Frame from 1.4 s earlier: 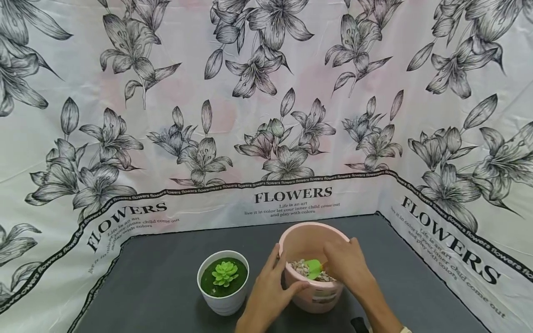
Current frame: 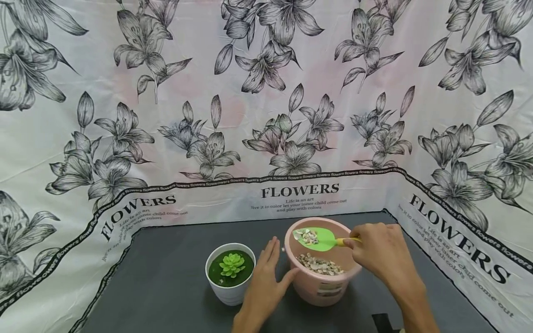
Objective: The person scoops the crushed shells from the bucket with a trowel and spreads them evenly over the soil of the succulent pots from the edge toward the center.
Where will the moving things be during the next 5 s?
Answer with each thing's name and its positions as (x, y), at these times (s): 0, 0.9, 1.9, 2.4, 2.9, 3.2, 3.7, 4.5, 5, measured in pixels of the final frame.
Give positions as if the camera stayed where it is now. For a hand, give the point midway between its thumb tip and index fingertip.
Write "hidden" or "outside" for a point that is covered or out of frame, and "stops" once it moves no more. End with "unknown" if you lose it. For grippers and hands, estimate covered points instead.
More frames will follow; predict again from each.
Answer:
green trowel with yellow handle: (331, 241) (266, 256) (236, 261) (233, 260) (234, 259) (234, 259) (249, 249) (321, 240) (336, 243)
left hand: (293, 252) (221, 260) (228, 277) (229, 279) (230, 280) (230, 281) (229, 270) (283, 249) (309, 256)
right hand: (348, 242) (283, 251) (249, 255) (251, 255) (252, 253) (256, 253) (271, 246) (340, 241) (350, 242)

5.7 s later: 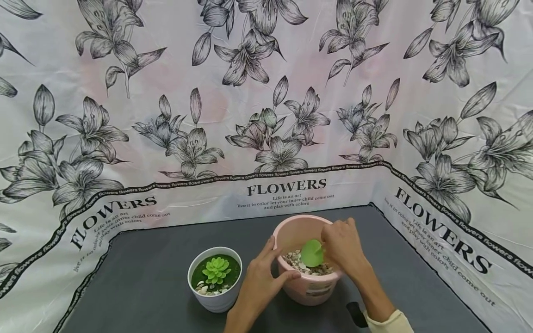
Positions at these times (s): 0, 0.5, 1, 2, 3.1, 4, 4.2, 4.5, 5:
green trowel with yellow handle: (319, 251) (312, 255) (321, 246) (322, 242) (301, 246) (285, 249) (280, 249) (275, 249) (263, 252)
left hand: (297, 259) (297, 257) (296, 258) (290, 252) (263, 253) (248, 254) (244, 255) (238, 255) (224, 258)
right hand: (334, 243) (323, 245) (336, 240) (340, 237) (319, 240) (302, 241) (299, 241) (293, 242) (281, 243)

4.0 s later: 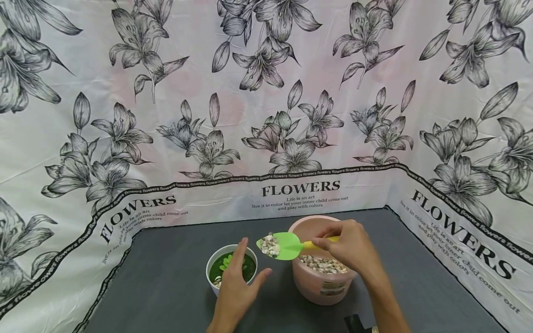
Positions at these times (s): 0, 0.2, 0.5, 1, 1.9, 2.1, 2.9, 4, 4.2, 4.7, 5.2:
green trowel with yellow handle: (299, 246) (295, 246) (289, 246) (278, 249) (248, 262) (240, 265) (234, 260) (237, 255) (242, 251) (265, 249) (292, 247)
left hand: (263, 251) (259, 251) (254, 252) (240, 254) (228, 271) (229, 272) (228, 273) (227, 272) (224, 267) (235, 258) (257, 256)
right hand: (317, 239) (313, 239) (308, 239) (295, 241) (261, 253) (252, 254) (245, 253) (250, 248) (256, 246) (281, 246) (309, 242)

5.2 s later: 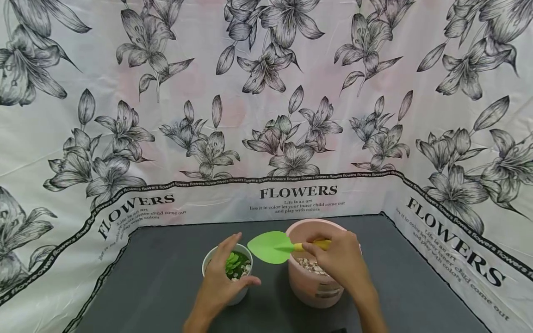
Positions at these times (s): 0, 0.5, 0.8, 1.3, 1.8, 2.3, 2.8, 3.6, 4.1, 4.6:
green trowel with yellow handle: (290, 247) (322, 242) (335, 241) (335, 249) (329, 257) (325, 258) (324, 259) (339, 251) (338, 251) (329, 251)
left hand: (255, 256) (273, 252) (287, 252) (306, 256) (302, 254) (303, 256) (303, 256) (303, 256) (302, 255) (292, 252)
right hand: (307, 243) (341, 240) (352, 239) (348, 249) (342, 251) (339, 253) (335, 251) (358, 247) (358, 246) (350, 246)

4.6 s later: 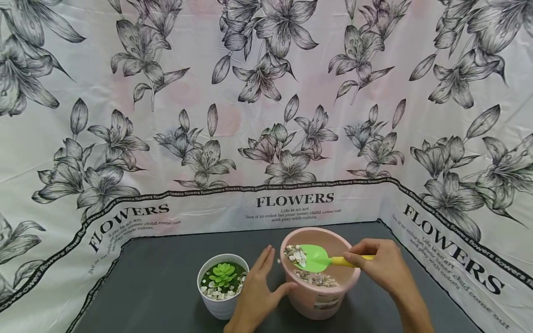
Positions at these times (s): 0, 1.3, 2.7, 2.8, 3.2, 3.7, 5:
green trowel with yellow handle: (327, 260) (301, 266) (266, 267) (262, 267) (248, 272) (234, 274) (227, 273)
left hand: (289, 262) (261, 265) (226, 266) (222, 265) (214, 273) (224, 280) (220, 287)
right hand: (348, 254) (322, 258) (285, 258) (280, 259) (263, 263) (247, 265) (238, 270)

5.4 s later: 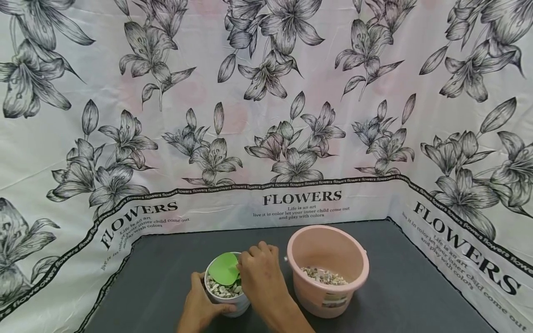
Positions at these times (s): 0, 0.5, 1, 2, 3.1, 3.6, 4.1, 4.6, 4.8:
green trowel with yellow handle: (234, 266) (235, 264) (256, 256) (317, 251) (347, 255) (336, 265) (331, 269) stops
left hand: (227, 287) (228, 283) (226, 278) (261, 265) (297, 260) (305, 260) stops
right hand: (244, 265) (245, 261) (272, 252) (337, 248) (355, 255) (347, 259) (346, 263) (342, 257) (345, 256)

